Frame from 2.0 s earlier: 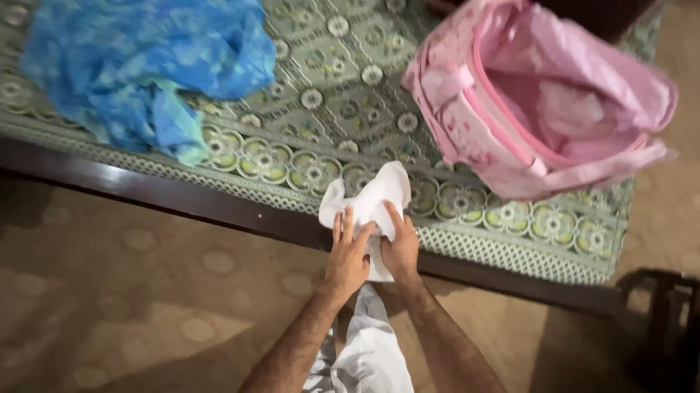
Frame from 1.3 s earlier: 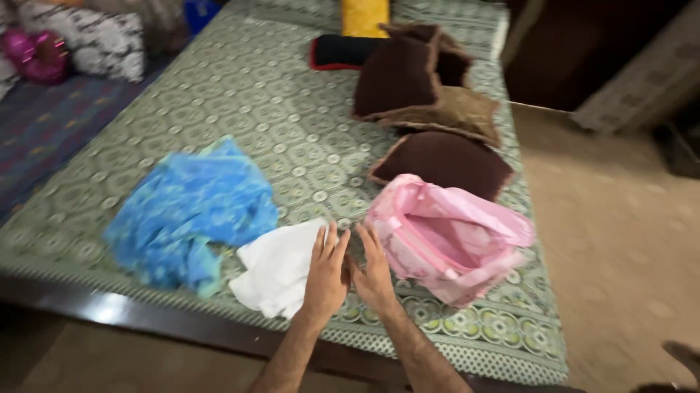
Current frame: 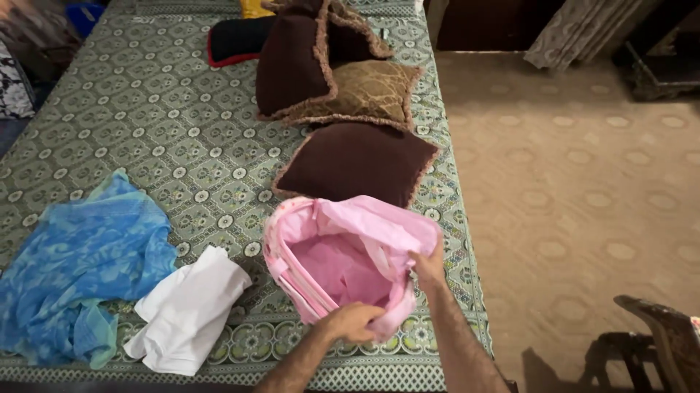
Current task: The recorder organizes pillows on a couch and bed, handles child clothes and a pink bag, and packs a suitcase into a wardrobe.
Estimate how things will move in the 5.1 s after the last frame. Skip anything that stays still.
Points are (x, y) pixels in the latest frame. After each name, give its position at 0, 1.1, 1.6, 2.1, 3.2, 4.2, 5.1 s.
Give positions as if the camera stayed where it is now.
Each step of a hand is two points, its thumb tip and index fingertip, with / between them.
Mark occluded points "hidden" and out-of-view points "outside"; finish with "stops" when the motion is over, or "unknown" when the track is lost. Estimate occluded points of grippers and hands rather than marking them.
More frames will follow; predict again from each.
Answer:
pink patterned bag: (348, 265) (342, 287) (336, 286) (334, 285) (361, 275) (351, 274) (350, 271)
left hand: (376, 337)/(382, 320) (394, 339)/(401, 302) (386, 347)/(399, 294) (382, 289)/(398, 276) (410, 251)/(423, 236) (383, 243)/(391, 240) (355, 233)/(358, 232)
right hand: (410, 252)/(435, 226) (417, 313)/(424, 293) (404, 293)/(410, 292) (405, 284)/(409, 277) (419, 252)/(422, 248) (415, 251)/(414, 244) (419, 251)/(415, 242)

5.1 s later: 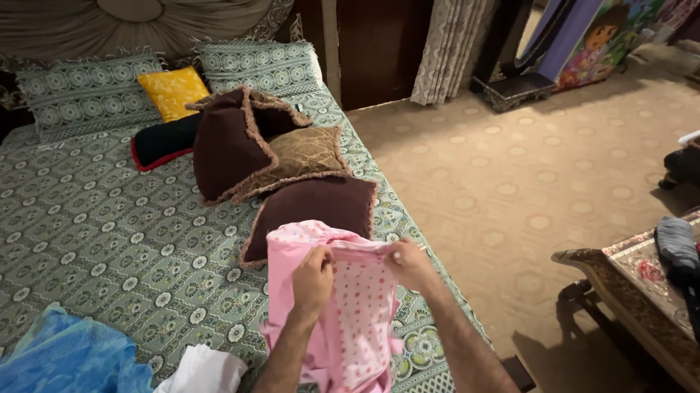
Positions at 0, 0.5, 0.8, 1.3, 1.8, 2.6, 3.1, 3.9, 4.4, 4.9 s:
pink patterned bag: (334, 306) (328, 310) (329, 313) (323, 311) (315, 312) (314, 278) (327, 269) (327, 274) (316, 290) (318, 291)
left hand: (330, 261)/(332, 258) (347, 274)/(350, 262) (354, 283)/(350, 276) (342, 275)/(338, 268) (329, 272)/(329, 270) (313, 237)/(319, 223) (311, 237)/(322, 219) (320, 252)/(323, 245) (317, 268)/(316, 266) (326, 279)/(323, 274)
right hand: (386, 258)/(380, 252) (361, 261)/(359, 266) (402, 272)/(390, 258) (375, 273)/(374, 277) (362, 284)/(357, 268) (367, 294)/(392, 245) (400, 286)/(399, 277) (366, 278)/(360, 263) (337, 265)/(342, 249) (350, 263)/(353, 258)

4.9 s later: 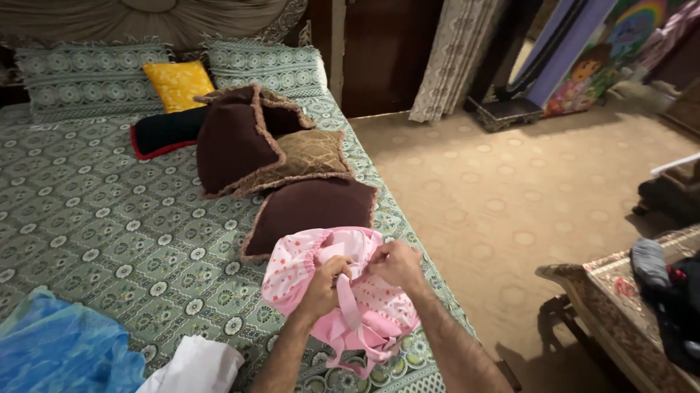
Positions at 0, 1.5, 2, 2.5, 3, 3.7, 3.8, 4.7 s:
pink patterned bag: (339, 293) outside outside outside outside outside outside outside
left hand: (349, 281)/(346, 276) outside outside outside outside outside outside (380, 362)/(380, 353)
right hand: (370, 267)/(373, 263) outside outside outside outside outside outside (399, 341)/(403, 341)

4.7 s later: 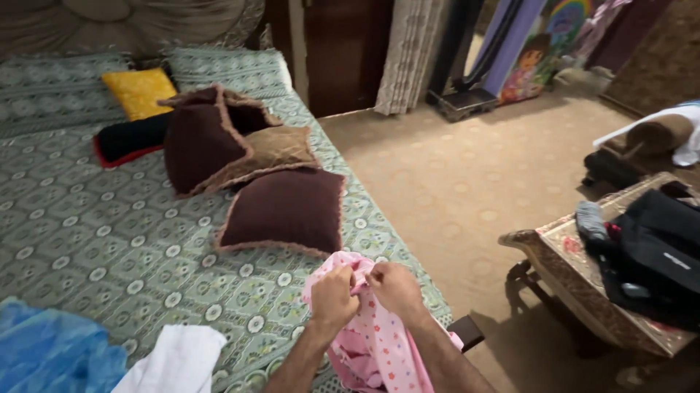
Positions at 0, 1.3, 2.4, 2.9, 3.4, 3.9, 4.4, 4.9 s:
pink patterned bag: (372, 327) (341, 301) (349, 301) (366, 275) (368, 302) (388, 316) (482, 300) (573, 261)
left hand: (352, 292)/(351, 284) (342, 253)/(338, 251) (347, 269)/(344, 257) (361, 255)/(354, 252) (349, 292)/(343, 284) (361, 314)/(357, 297) (470, 276)/(464, 269) (553, 214)/(542, 213)
right hand: (368, 276)/(372, 277) (346, 244)/(351, 249) (370, 239)/(374, 244) (382, 218)/(382, 221) (397, 245)/(393, 251) (434, 301)/(432, 307) (512, 326)/(521, 291) (631, 278)/(635, 287)

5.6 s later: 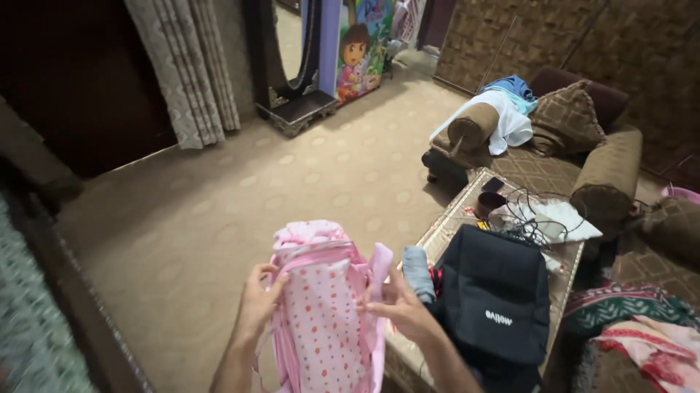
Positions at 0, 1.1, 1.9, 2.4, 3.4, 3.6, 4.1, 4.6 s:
pink patterned bag: (325, 311) (328, 132) (369, 46) (399, 56) (473, 7) (492, 4) (533, 1) (583, 13)
left hand: (285, 274)/(279, 270) (340, 145)/(334, 130) (380, 43)/(385, 44) (403, 27)/(402, 31) (481, 9)/(480, 10) (495, 8)/(494, 9) (540, 7)/(547, 4) (593, 21)/(602, 15)
right hand: (368, 307)/(375, 257) (350, 103)/(340, 105) (396, 135)/(405, 132) (419, 90)/(419, 90) (484, 7)/(492, 10) (495, 9)/(503, 7) (539, 8)/(544, 10) (596, 22)/(597, 24)

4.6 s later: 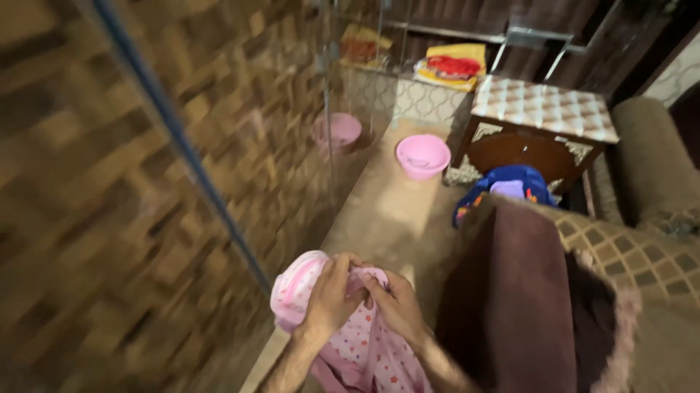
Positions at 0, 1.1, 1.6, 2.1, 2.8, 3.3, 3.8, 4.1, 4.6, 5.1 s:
pink patterned bag: (346, 331) (422, 90) (440, 56) (436, 66) (446, 50) hidden hidden hidden hidden hidden
left hand: (363, 287)/(357, 261) (430, 92)/(434, 91) (442, 72)/(445, 70) (436, 89)/(440, 84) (478, 83)/(489, 78) (473, 141)/(494, 142) (442, 229)/(457, 247) (420, 298)/(431, 331) outside unknown
right hand: (366, 277)/(356, 269) (438, 93)/(436, 91) (449, 67)/(450, 68) (441, 79)/(445, 77) (482, 74)/(494, 72) (472, 134)/(493, 139) (441, 224)/(453, 246) (420, 299)/(428, 334) outside unknown

